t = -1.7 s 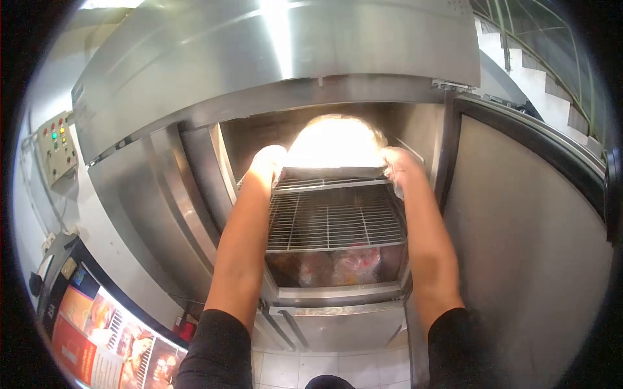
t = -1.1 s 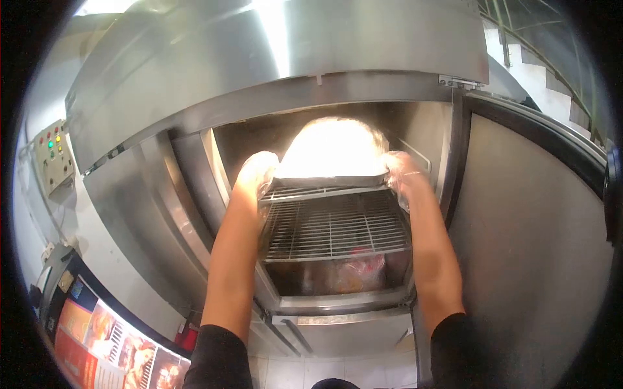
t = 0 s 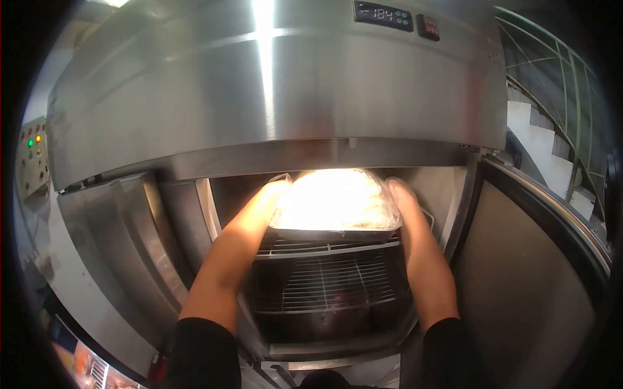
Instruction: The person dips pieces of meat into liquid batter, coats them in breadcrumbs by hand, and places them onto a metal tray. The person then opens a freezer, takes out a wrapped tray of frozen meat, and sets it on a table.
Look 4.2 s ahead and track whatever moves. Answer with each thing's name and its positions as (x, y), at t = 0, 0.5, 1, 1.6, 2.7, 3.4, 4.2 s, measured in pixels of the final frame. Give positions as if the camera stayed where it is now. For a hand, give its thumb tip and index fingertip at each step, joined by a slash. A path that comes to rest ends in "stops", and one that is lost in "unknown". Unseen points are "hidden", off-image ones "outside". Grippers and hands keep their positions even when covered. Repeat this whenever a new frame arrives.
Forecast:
plastic-wrapped tray of frozen meat: (335, 203) (339, 223) (330, 354) hidden hidden hidden hidden
left hand: (298, 187)/(298, 195) (287, 205)/(289, 212) (237, 330)/(256, 334) unknown
right hand: (391, 183)/(386, 187) (404, 194)/(396, 195) (425, 269)/(410, 262) outside unknown

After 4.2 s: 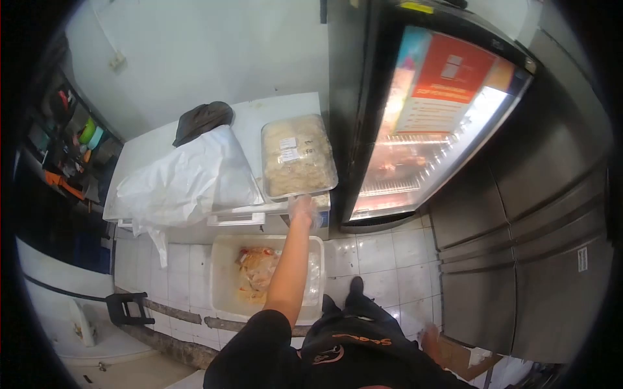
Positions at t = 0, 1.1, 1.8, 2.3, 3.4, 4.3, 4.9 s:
left hand: (307, 197)/(301, 193) (445, 340)/(443, 335) (485, 376)/(484, 373) (505, 380)/(504, 379) (550, 342)/(550, 339) (560, 323)/(559, 322) (583, 278)/(583, 273)
right hand: (427, 322)/(425, 323) outside outside outside unknown

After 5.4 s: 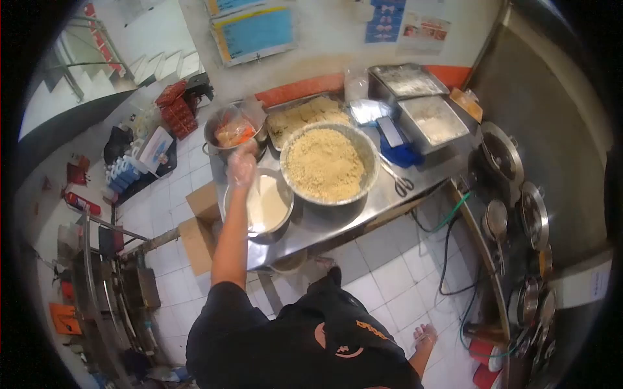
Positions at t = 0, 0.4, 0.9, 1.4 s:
left hand: (252, 155)/(253, 145) (248, 120)/(247, 121) (251, 127)/(243, 125) (226, 119)/(217, 117)
right hand: (431, 325)/(428, 325) (430, 225)/(431, 223) (408, 179)/(405, 168) (413, 182)/(408, 171)

